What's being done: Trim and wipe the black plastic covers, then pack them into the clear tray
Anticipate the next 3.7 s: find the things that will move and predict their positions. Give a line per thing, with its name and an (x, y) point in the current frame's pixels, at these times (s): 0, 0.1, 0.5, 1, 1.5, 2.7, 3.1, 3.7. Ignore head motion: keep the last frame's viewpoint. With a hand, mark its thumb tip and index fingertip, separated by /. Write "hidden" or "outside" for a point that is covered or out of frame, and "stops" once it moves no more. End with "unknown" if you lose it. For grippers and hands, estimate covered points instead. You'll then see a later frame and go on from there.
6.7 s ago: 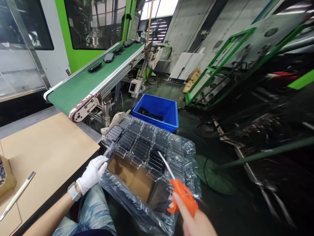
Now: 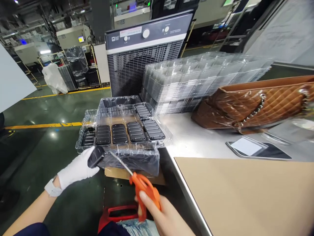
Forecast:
orange air blow gun: (144, 190) (130, 167) (102, 142) (126, 163) (147, 196) hidden hidden hidden
black ribbed plastic cover: (96, 157) (91, 154) (88, 149) (82, 133) (87, 135) (86, 141) hidden hidden
left hand: (97, 167)/(99, 147) (93, 163)/(94, 145) (86, 159)/(89, 141) (84, 143)/(80, 125) (80, 133)/(88, 129) (119, 144)/(121, 137) outside outside
right hand: (136, 188)/(136, 209) (122, 167)/(125, 187) (99, 141)/(102, 152) (122, 159)/(122, 175) (142, 192)/(140, 208) unknown

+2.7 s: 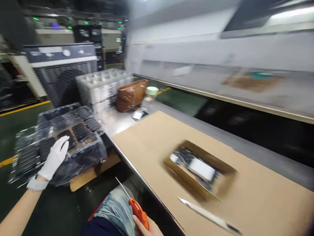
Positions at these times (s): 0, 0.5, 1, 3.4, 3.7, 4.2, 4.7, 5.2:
black ribbed plastic cover: hidden hidden hidden (163, 202) (166, 206) (164, 200) (145, 173) (149, 178)
left hand: (68, 145)/(69, 139) (149, 193)/(153, 187) (149, 184)/(151, 181) (166, 196)/(181, 214) (166, 197)/(180, 207) (169, 204)/(167, 192) (145, 167)/(151, 164) (137, 160)/(157, 164)

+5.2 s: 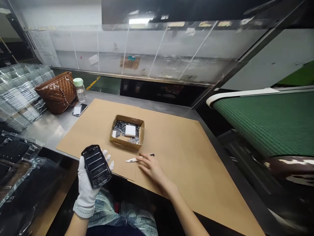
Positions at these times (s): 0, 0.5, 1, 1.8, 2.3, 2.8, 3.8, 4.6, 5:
black ribbed plastic cover: (97, 167) (106, 176) (112, 184) (112, 185) (110, 185) (109, 185) (118, 178) (117, 182) (107, 175)
white utility knife: (139, 159) (139, 173) (121, 177) (123, 179) (113, 175) (112, 173) (143, 172) stops
left hand: (82, 159)/(97, 150) (90, 160)/(100, 151) (99, 168)/(108, 159) (99, 168)/(109, 159) (100, 173)/(110, 165) (95, 174)/(104, 165) (124, 180)/(110, 160) (113, 181)/(112, 173) (110, 179)/(113, 172)
right hand: (138, 164)/(137, 162) (139, 164)/(133, 155) (118, 179)/(115, 161) (117, 179)/(113, 164) (114, 177)/(108, 160) (114, 176)/(107, 161) (116, 184)/(116, 167) (126, 182)/(119, 170) (124, 151)/(120, 146)

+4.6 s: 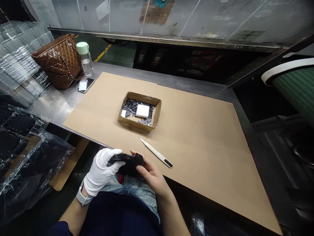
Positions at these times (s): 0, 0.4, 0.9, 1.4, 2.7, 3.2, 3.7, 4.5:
black ribbed plastic cover: (127, 163) (115, 155) (112, 150) (111, 157) (101, 152) (105, 141) (109, 151) (105, 149)
white sponge block: (143, 110) (143, 110) (139, 110) (119, 148) (129, 143) (116, 148) (119, 146) (123, 125)
left hand: (121, 161)/(121, 153) (119, 159)/(122, 152) (113, 153)/(117, 144) (114, 154)/(119, 156) (101, 147)/(106, 143) (103, 140)/(114, 138) (108, 160)/(107, 144) (109, 154)/(111, 147)
right hand: (136, 164)/(128, 151) (136, 132)/(132, 126) (135, 115)/(135, 107) (120, 153)/(111, 146) (130, 143)/(127, 135) (115, 161)/(105, 154) (121, 153)/(116, 141) (122, 131)/(116, 125)

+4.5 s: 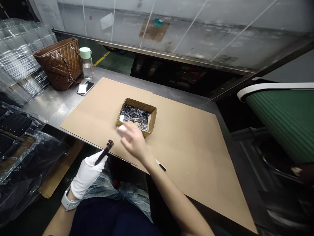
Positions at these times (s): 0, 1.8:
white sponge block: (123, 130) (146, 116)
right hand: (122, 136)/(116, 129) (125, 198)/(128, 209)

